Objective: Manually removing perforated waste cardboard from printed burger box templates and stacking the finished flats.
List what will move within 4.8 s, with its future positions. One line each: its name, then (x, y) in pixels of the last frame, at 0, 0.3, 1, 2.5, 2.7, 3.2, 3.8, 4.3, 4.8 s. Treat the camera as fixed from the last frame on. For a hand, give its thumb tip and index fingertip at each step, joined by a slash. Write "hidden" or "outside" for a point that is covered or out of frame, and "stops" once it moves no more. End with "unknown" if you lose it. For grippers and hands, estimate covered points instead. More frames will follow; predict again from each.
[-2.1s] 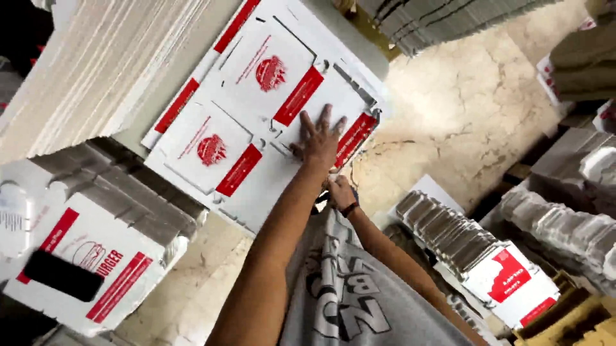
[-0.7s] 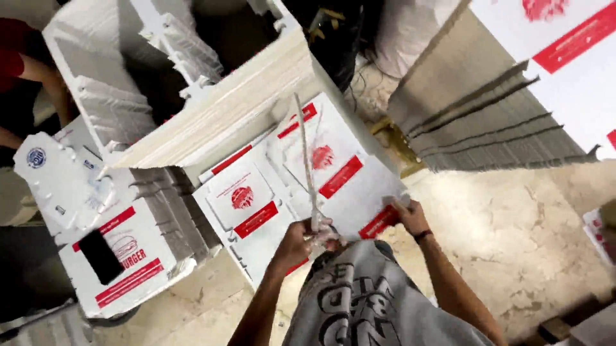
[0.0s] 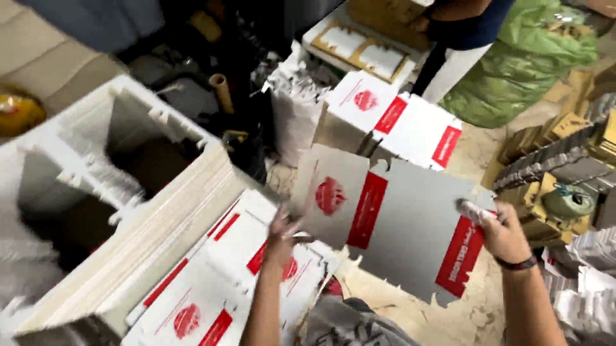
red-and-white burger box flat: (385, 217) (416, 129) (401, 115) hidden hidden hidden hidden hidden hidden
red-and-white burger box flat: (207, 325) hidden hidden (215, 334) stops
left hand: (304, 220)/(288, 195) (332, 122)/(320, 95) (348, 114)/(337, 87) outside outside (271, 333)/(240, 316) (273, 340)/(244, 315) stops
right hand: (478, 216)/(475, 230) (494, 131)/(503, 110) (458, 107)/(448, 104) (307, 247)/(310, 235) (322, 250)/(327, 249) (285, 335)/(286, 339) (287, 327)/(294, 332) (286, 330)/(298, 333) (287, 337)/(291, 339)

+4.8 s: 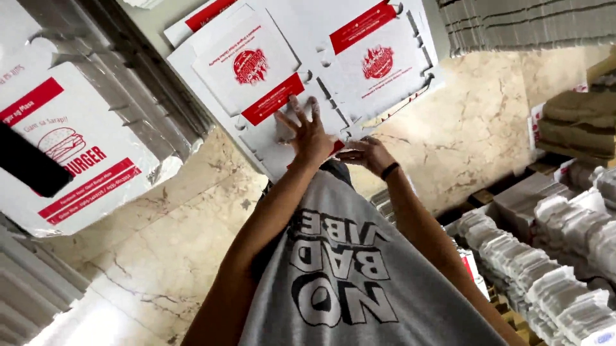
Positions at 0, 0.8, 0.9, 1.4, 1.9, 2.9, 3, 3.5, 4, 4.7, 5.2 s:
white waste cardboard frame: (316, 75) (325, 77) (320, 79) (314, 80) (310, 74) (318, 80) (319, 76) (316, 80) (314, 70) (331, 63) (344, 60)
left hand: (331, 138)/(310, 101) (323, 141)/(311, 96) (320, 137)/(310, 100) (287, 166)/(312, 150) (277, 167)/(309, 148) (283, 154)/(313, 142) (284, 154)/(313, 142) (282, 157)/(313, 138) (307, 153)/(309, 123) (434, 89)/(435, 74) (450, 87)/(439, 86)
right hand: (348, 141)/(350, 144) (345, 145)/(349, 151) (341, 144)/(345, 149) (302, 168)/(303, 178) (281, 179)/(283, 185) (290, 177)/(280, 189) (291, 175)/(280, 189) (283, 183)/(276, 201) (343, 176)/(346, 168) (455, 63)/(449, 58) (450, 37)/(447, 21)

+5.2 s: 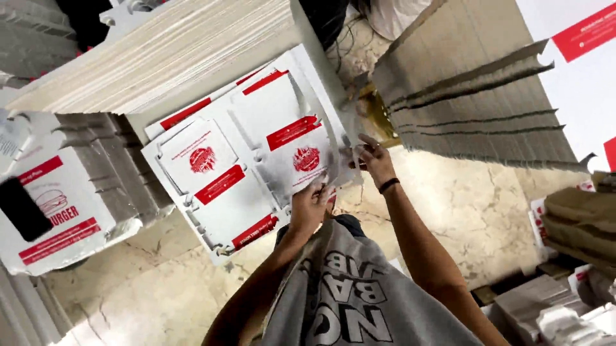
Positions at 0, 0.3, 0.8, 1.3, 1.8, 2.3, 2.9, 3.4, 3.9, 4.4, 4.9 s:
white waste cardboard frame: (256, 161) (255, 162) (249, 160) (254, 166) (254, 165) (252, 165) (257, 164) (260, 163) (240, 166) (254, 98) outside
left hand: (336, 191)/(329, 189) (329, 192)/(322, 182) (326, 200)/(324, 194) (345, 198)/(344, 192) (221, 206)/(199, 189) (188, 220)/(185, 194) (185, 211)/(190, 194) (188, 205)/(190, 192) (120, 220)/(138, 192) outside unknown
right hand: (356, 149)/(359, 136) (339, 129)/(346, 124) (340, 125)/(334, 129) (335, 121)/(330, 117) (327, 133)/(324, 112) (329, 128)/(320, 117) (333, 122)/(324, 111) (338, 124)/(329, 115) (357, 119)/(336, 105) (405, 133)/(406, 107) (362, 21)/outside

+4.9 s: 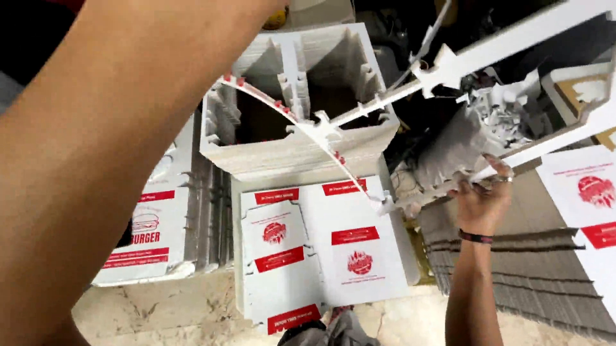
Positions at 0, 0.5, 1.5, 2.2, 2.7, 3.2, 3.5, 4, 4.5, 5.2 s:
red-and-white burger box flat: (280, 261) (280, 261) (280, 261) (280, 261) (280, 261) (276, 261) (290, 268) (300, 263) (400, 264) (601, 229)
white waste cardboard frame: (433, 75) (326, 13) (293, 85) (291, 116) stops
right hand: (461, 173)/(486, 161) (447, 51)/(443, 22) (373, 77)/(369, 63) (404, 72)/(399, 40) (332, 292)/(339, 283) (310, 319)/(309, 323) (333, 317)/(336, 314) (355, 288)/(362, 274) (475, 339)/(477, 323) outside

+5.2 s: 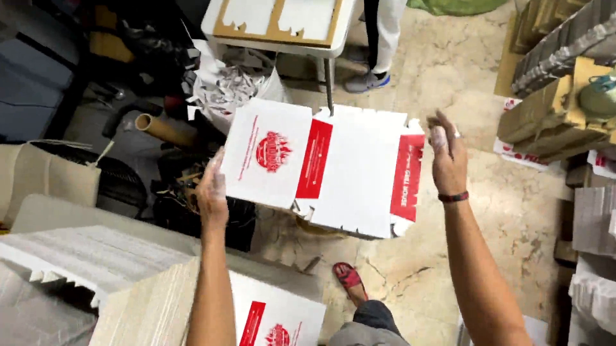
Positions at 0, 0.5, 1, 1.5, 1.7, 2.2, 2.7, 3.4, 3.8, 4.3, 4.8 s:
red-and-white burger box flat: (320, 163) (321, 155) (309, 177) stops
printed two-box cardboard sheets: (265, 322) (265, 322) (265, 322) (271, 318) (275, 316) (270, 319) (270, 321) (261, 331) (264, 336) outside outside
left hand: (220, 169)/(221, 150) (218, 169)/(225, 150) (217, 277)/(199, 268) outside outside outside outside outside outside outside outside
right hand: (438, 131)/(434, 116) (415, 124)/(410, 110) (395, 195)/(386, 202) (312, 288)/(317, 281) (310, 291)/(315, 283) (306, 295)/(314, 282) (307, 294)/(312, 281) (298, 323)/(303, 312) (309, 336)/(316, 328) outside/(334, 336) (204, 331)/(198, 312)

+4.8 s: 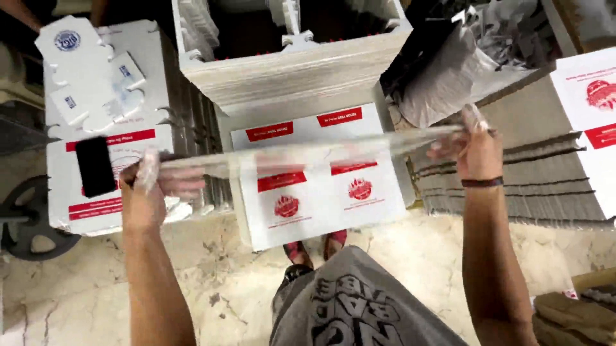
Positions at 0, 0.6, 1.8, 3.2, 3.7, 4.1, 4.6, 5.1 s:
printed two-box cardboard sheets: (308, 154) (318, 177) (321, 175) (324, 164) (319, 165) (314, 174) (310, 180) (303, 184)
left hand: (144, 154)/(177, 158) (221, 241)/(213, 227) (367, 220)/(370, 192) (362, 176)/(360, 151) (367, 176)/(372, 153) (368, 173)/(371, 155) (327, 214)/(326, 189) (315, 228)/(316, 200)
right hand: (469, 118)/(461, 107) (414, 208)/(421, 192) (395, 221)/(390, 226) (392, 172)/(383, 185) (370, 162)/(377, 178) (382, 172)/(382, 183) (393, 234)/(386, 246) (322, 248)/(318, 248)

